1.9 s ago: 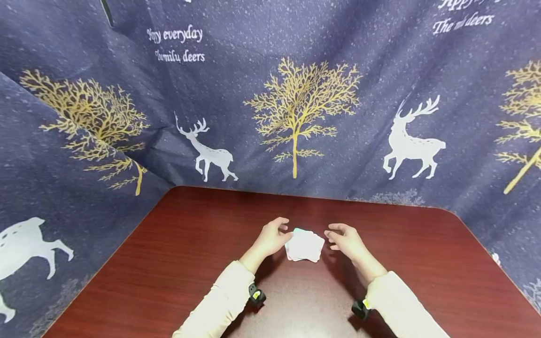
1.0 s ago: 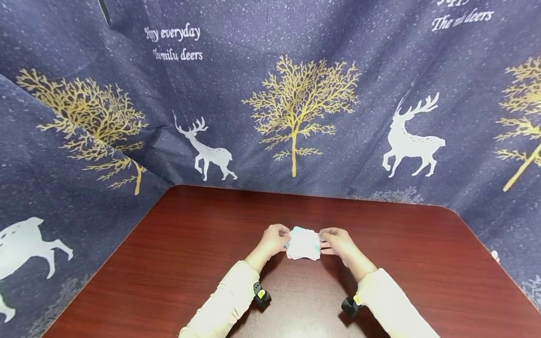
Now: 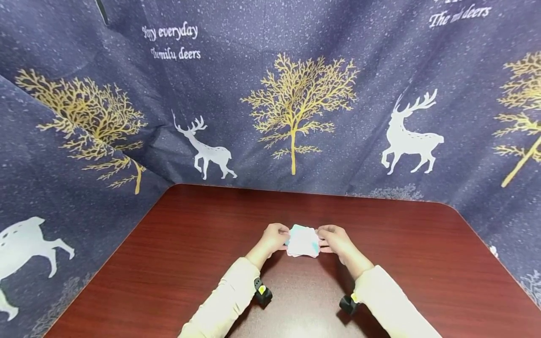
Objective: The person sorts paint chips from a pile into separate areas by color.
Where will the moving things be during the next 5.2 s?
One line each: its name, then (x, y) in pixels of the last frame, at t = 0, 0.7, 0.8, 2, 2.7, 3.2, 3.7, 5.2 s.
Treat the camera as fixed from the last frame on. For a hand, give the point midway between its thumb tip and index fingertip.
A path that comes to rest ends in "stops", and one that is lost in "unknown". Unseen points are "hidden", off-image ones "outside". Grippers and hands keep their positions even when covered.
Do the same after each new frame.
light blue paint chip: (303, 240) (303, 239) (303, 239) (293, 231) (274, 225) (264, 226) (259, 231) (254, 234)
left hand: (289, 235) (289, 233) (289, 233) (279, 225) (261, 220) (251, 221) stops
right hand: (317, 233) (317, 233) (317, 234) (308, 232) (289, 219) (278, 220) (273, 223) (272, 219)

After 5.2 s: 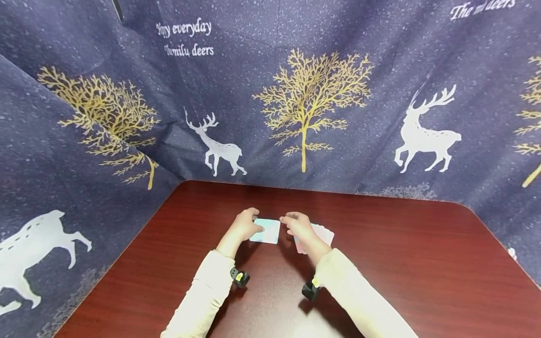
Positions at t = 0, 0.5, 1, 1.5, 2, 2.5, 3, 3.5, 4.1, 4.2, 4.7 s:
left hand: (260, 221) (277, 218) (290, 220) (296, 221) (301, 229) (298, 232) (298, 233) stops
right hand: (282, 217) (304, 212) (325, 212) (331, 215) (327, 221) (325, 226) (323, 228) (324, 226) (323, 228) stops

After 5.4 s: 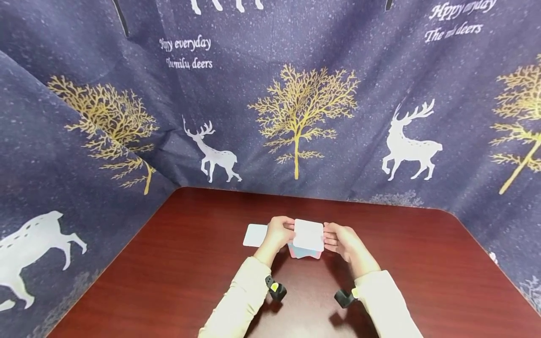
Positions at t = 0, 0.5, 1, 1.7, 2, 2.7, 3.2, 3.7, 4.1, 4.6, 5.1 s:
pink paint chip: (309, 236) (325, 233) (335, 233) (349, 240) (351, 242) stops
left hand: (294, 231) (309, 228) (318, 229) (333, 235) (338, 236) (342, 240) (341, 239) (335, 233) (318, 225) (301, 221) (297, 226)
right hand: (322, 227) (341, 225) (350, 227) (363, 231) (362, 234) (361, 238) (361, 237) (357, 231) (339, 224) (324, 225) (320, 229)

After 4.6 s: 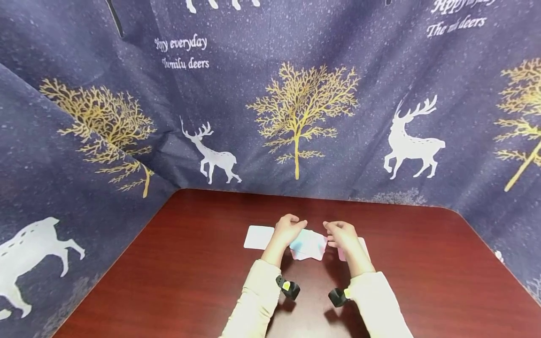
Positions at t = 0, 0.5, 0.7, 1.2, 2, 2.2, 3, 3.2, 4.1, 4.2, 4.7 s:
light blue paint chip: (307, 244) (307, 244) (308, 241) (307, 240) (306, 238) (306, 237) (296, 230) (286, 225) (260, 226) (260, 227) (260, 232)
left hand: (302, 222) (298, 227) (299, 229) (299, 230) (294, 232) (293, 233) (284, 224) (273, 219) (248, 220) (248, 220) (249, 225)
right hand: (326, 225) (321, 230) (321, 232) (322, 233) (323, 231) (323, 232) (312, 229) (302, 225) (275, 224) stops

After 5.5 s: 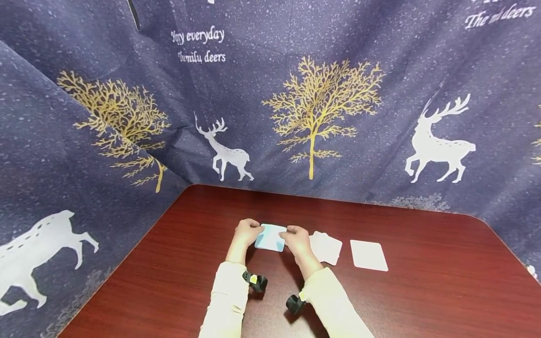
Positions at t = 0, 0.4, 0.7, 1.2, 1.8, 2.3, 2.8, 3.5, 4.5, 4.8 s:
left hand: (260, 228) (259, 227) (260, 225) (275, 220) (299, 220) (312, 225) (315, 230) (316, 233) (313, 235) (312, 237)
right hand: (283, 231) (282, 231) (285, 228) (304, 226) (325, 223) (336, 228) (340, 236) (336, 239) (342, 238) (343, 239)

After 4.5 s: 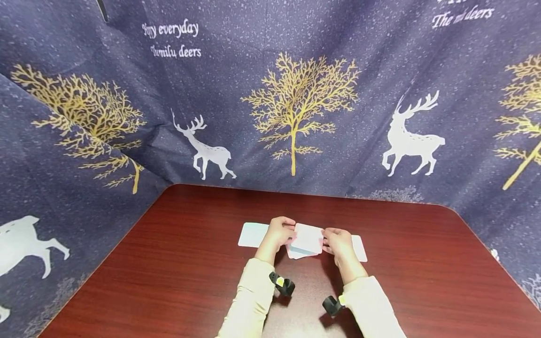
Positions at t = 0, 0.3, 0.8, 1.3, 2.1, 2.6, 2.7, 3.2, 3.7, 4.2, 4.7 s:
pink paint chip: (308, 238) (309, 238) (314, 236) (333, 233) (353, 240) (354, 242) (354, 244) (354, 246) (354, 247) stops
left hand: (295, 231) (295, 232) (299, 232) (315, 228) (335, 236) (335, 240) (335, 241) (337, 243) (334, 237) (312, 225) (292, 230)
right hand: (323, 232) (324, 234) (328, 233) (344, 231) (364, 238) (364, 242) (363, 243) (362, 241) (360, 237) (335, 230) (317, 230)

